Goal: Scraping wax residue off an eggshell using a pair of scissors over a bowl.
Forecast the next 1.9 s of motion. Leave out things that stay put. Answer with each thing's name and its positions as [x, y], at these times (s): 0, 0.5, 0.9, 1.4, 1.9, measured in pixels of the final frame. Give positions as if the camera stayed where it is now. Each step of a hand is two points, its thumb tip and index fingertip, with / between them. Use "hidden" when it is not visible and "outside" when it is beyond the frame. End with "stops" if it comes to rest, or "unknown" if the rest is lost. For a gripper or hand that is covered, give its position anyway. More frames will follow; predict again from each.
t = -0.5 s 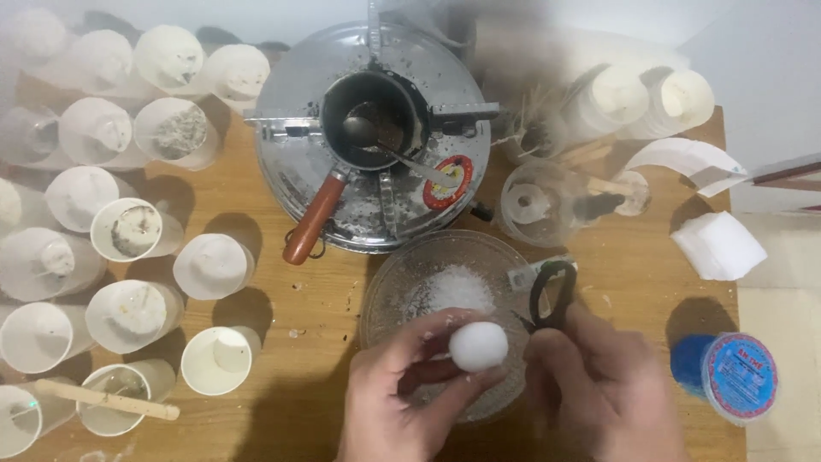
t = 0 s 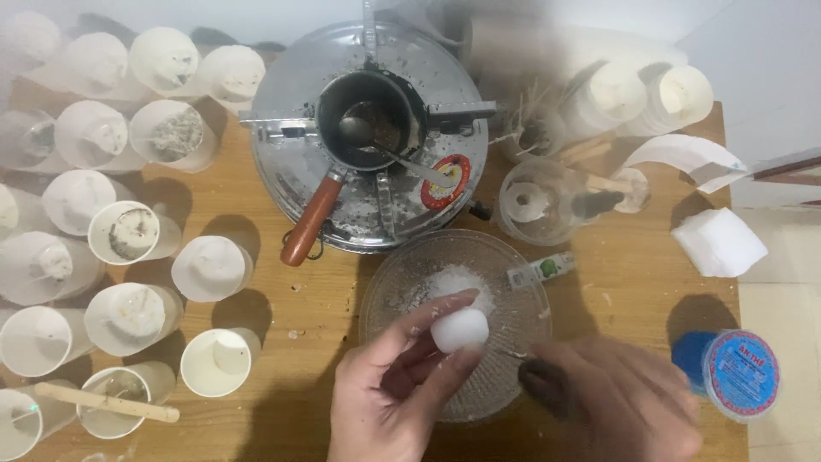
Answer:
black-handled scissors: [539, 377] [520, 404] [490, 388] [507, 321] [510, 324]
left hand: [478, 357]/[467, 303] [480, 370]/[464, 316] [474, 368]/[452, 314] [475, 361]/[452, 317] [478, 362]/[459, 319]
right hand: [559, 349]/[534, 354] [558, 377]/[527, 348] [519, 380]/[497, 363] [514, 351]/[523, 359] [518, 356]/[529, 368]

